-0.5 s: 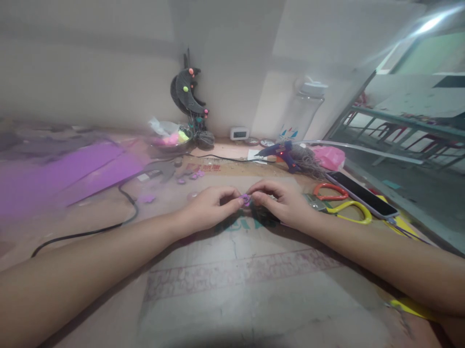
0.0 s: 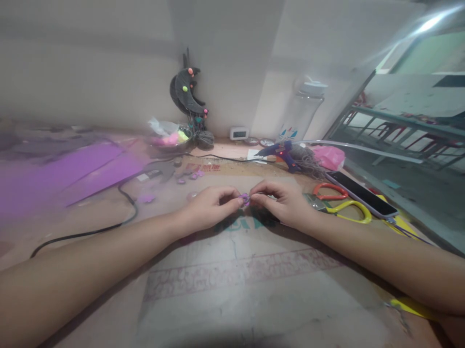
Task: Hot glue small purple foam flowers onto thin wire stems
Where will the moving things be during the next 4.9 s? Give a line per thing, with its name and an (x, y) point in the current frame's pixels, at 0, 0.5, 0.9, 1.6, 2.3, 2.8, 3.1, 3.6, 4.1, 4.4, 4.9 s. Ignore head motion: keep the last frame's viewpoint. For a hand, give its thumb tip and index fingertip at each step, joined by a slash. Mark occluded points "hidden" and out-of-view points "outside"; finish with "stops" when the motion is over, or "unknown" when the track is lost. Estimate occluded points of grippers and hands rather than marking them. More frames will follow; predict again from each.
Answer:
right hand: (252, 196)/(250, 200) (250, 196)/(250, 203) (247, 199)/(247, 206) (248, 198)/(248, 206) (249, 196)/(248, 195) (257, 177)/(255, 177) (258, 175)/(267, 185) (255, 183)/(259, 187) stops

